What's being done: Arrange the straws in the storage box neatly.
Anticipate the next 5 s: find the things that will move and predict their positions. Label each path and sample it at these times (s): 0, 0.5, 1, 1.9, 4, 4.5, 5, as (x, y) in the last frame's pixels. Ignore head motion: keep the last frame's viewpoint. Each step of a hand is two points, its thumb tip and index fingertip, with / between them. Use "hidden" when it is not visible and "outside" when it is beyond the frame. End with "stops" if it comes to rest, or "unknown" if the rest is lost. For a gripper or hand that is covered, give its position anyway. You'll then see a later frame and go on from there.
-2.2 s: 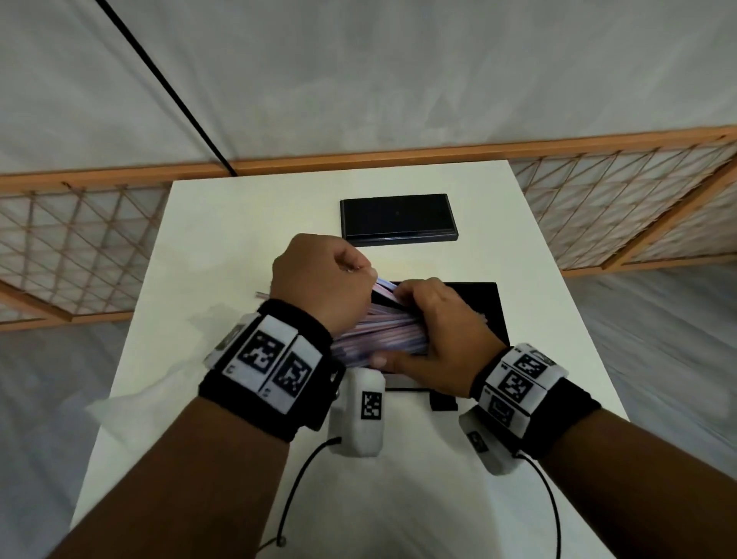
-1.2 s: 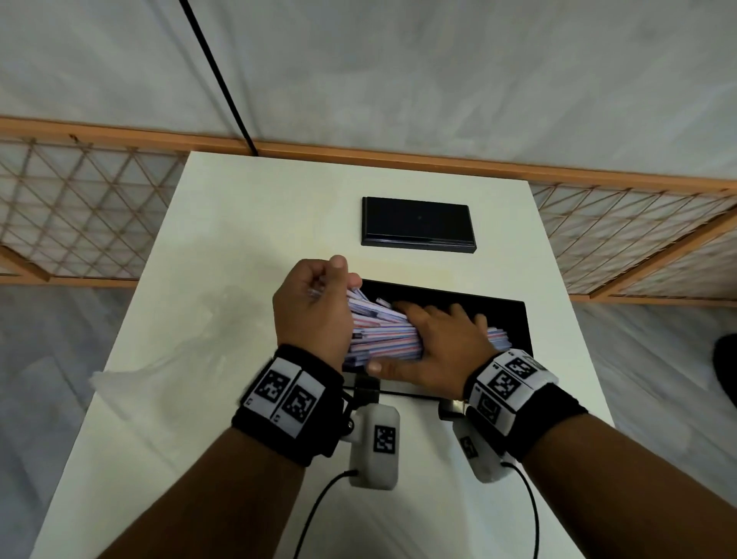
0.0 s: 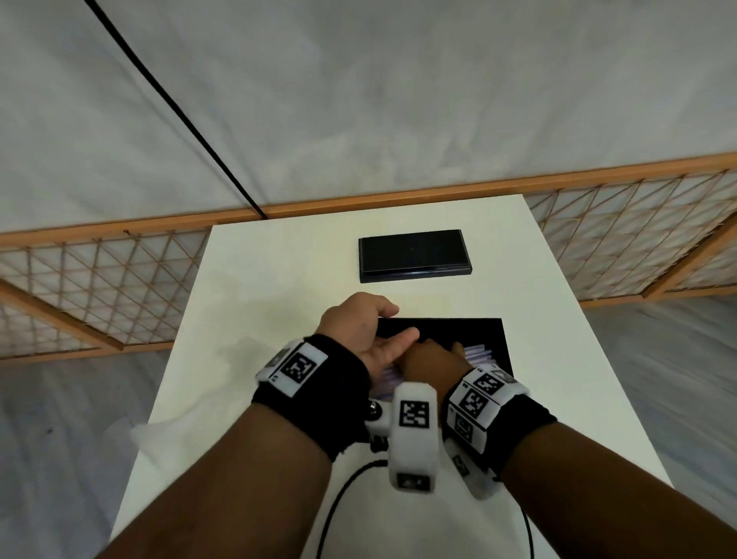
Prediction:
bundle of pink and blue striped straws: (428, 363) (430, 364) (404, 374) (390, 375) (389, 406) (387, 412) (408, 368)
left hand: (398, 316)/(394, 314) (379, 319)/(374, 317) (361, 309)/(357, 313) (301, 283)/(290, 294) (378, 305)/(381, 317) (380, 308)/(374, 327) (357, 291)/(373, 301)
right hand: (393, 384)/(389, 352) (387, 405)/(383, 350) (370, 426)/(384, 340) (357, 426)/(371, 360) (418, 449)/(371, 385) (422, 447)/(373, 377) (410, 448)/(382, 361)

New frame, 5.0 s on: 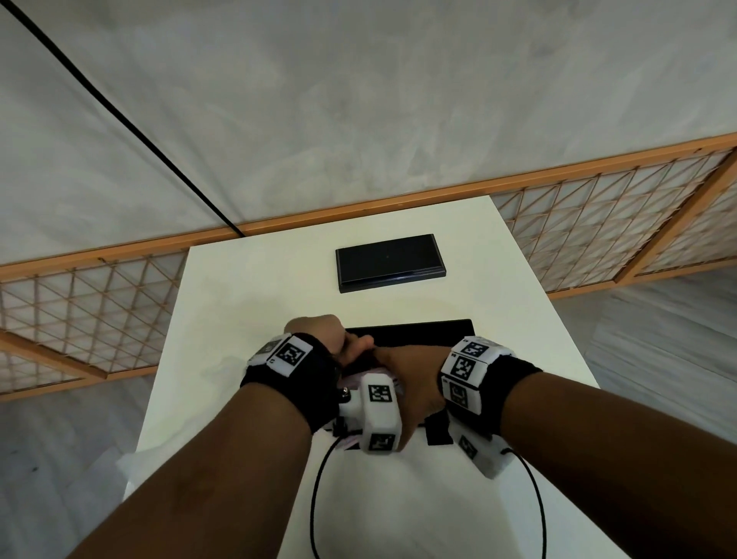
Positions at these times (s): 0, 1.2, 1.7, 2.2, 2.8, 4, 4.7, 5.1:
bundle of pink and blue striped straws: (386, 375) (362, 382) (374, 379) (379, 380) (381, 373) (391, 400) (393, 402) (392, 410)
open black storage box: (405, 364) (405, 364) (405, 364) (405, 364) (405, 364) (398, 391) (402, 395) (401, 403)
left hand: (332, 305)/(348, 313) (290, 337)/(297, 362) (303, 321)/(304, 331) (316, 335)/(305, 323) (373, 394)/(362, 350) (375, 452)/(375, 381) (385, 440)/(381, 378) (385, 456)/(378, 394)
right hand: (390, 452)/(361, 370) (293, 424)/(338, 378) (311, 427)/(354, 369) (362, 431)/(391, 349) (373, 434)/(398, 344) (386, 462)/(392, 376) (389, 460)/(387, 385) (388, 467)/(388, 397)

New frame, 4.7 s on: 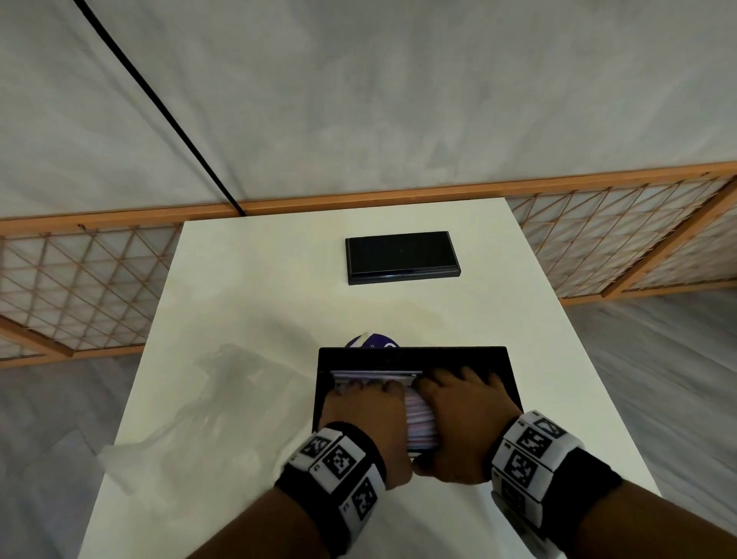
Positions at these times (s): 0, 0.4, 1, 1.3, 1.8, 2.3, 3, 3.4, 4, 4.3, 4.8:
open black storage box: (416, 398) (415, 406) (416, 406) (416, 408) stops
left hand: (404, 446)/(400, 379) (404, 463)/(396, 396) (400, 463)/(394, 396) (404, 467)/(396, 396) (405, 467)/(393, 401) (399, 464)/(391, 402) (400, 462)/(393, 401) (398, 466)/(393, 403) (403, 463)/(396, 404) (398, 469)/(398, 402) (401, 471)/(396, 414)
right hand: (412, 469)/(408, 386) (411, 477)/(408, 399) (411, 477)/(407, 402) (414, 481)/(423, 400) (417, 478)/(421, 406) (418, 476)/(420, 414) (421, 477)/(421, 416) (421, 476)/(422, 417) (420, 474)/(419, 413) (422, 475)/(421, 414) (424, 477)/(423, 426)

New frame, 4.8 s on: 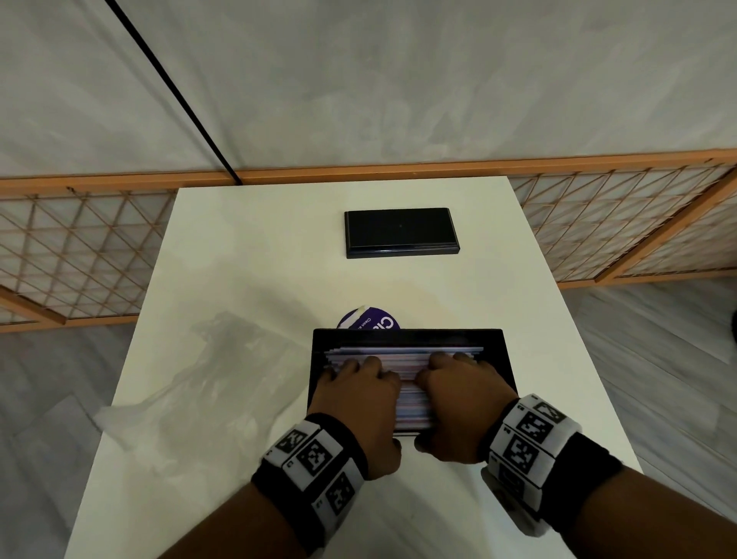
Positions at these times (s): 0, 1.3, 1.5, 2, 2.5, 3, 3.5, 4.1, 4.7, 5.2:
left hand: (395, 436)/(392, 384) (397, 428)/(390, 390) (402, 434)/(399, 382) (398, 433)/(390, 396) (397, 434)/(393, 397) (394, 433)/(390, 398) (402, 433)/(398, 394) (395, 435)/(392, 406) (398, 426)/(394, 397) (386, 430)/(385, 413)
right hand: (417, 442)/(418, 395) (421, 441)/(424, 412) (417, 440)/(419, 406) (417, 442)/(422, 414) (417, 441)/(420, 410) (416, 439)/(417, 409) (416, 442)/(422, 415) (418, 444)/(422, 415) (435, 455)/(444, 426) (425, 453)/(427, 421)

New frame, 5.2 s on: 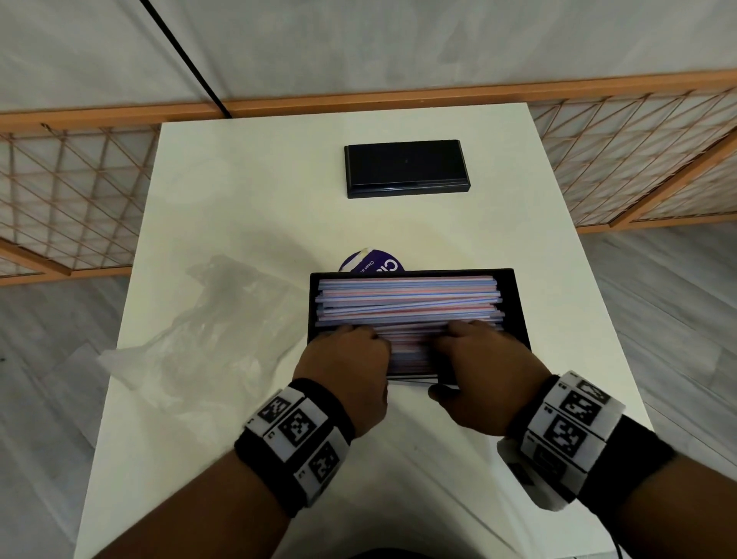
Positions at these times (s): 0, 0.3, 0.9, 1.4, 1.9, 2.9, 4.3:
single striped straw: (412, 384) (412, 384) (412, 384) (398, 382) (392, 389) hidden hidden
left hand: (390, 370)/(389, 354) (392, 374)/(382, 370) (379, 314)/(376, 272) (367, 302)/(372, 273) (355, 295)/(374, 277) (390, 352)/(388, 293) (395, 333)/(367, 311)
right hand: (430, 391)/(432, 361) (444, 379)/(445, 380) (460, 393)/(474, 390) (448, 416)/(448, 406) (462, 423)/(454, 417) (414, 370)/(434, 327) (409, 389)/(424, 317)

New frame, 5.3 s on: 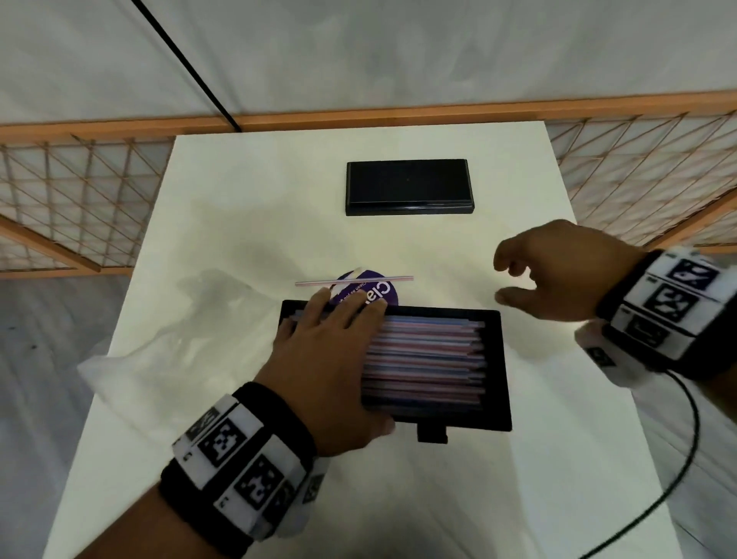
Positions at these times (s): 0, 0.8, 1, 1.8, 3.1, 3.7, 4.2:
bundle of pink and blue striped straws: (397, 361) (395, 357) (390, 366) (376, 365) (348, 324) (366, 360) (369, 368)
open black storage box: (394, 365) (398, 363) (393, 369) (383, 369) (351, 326) (371, 362) (379, 362)
single striped straw: (355, 280) (365, 265) (403, 215) hidden hidden hidden hidden
left hand: (400, 419)/(385, 294) (395, 423)/(382, 290) (383, 432)/(347, 282) (307, 339)/(312, 292) (220, 281)/(288, 285) (272, 317)/(301, 321) (312, 282)/(348, 318)
right hand: (492, 298)/(492, 271) (420, 268)/(432, 267) (478, 230)/(492, 234) (359, 451)/(391, 421) (483, 336)/(466, 325) (470, 364)/(471, 353) (398, 316)/(388, 316)

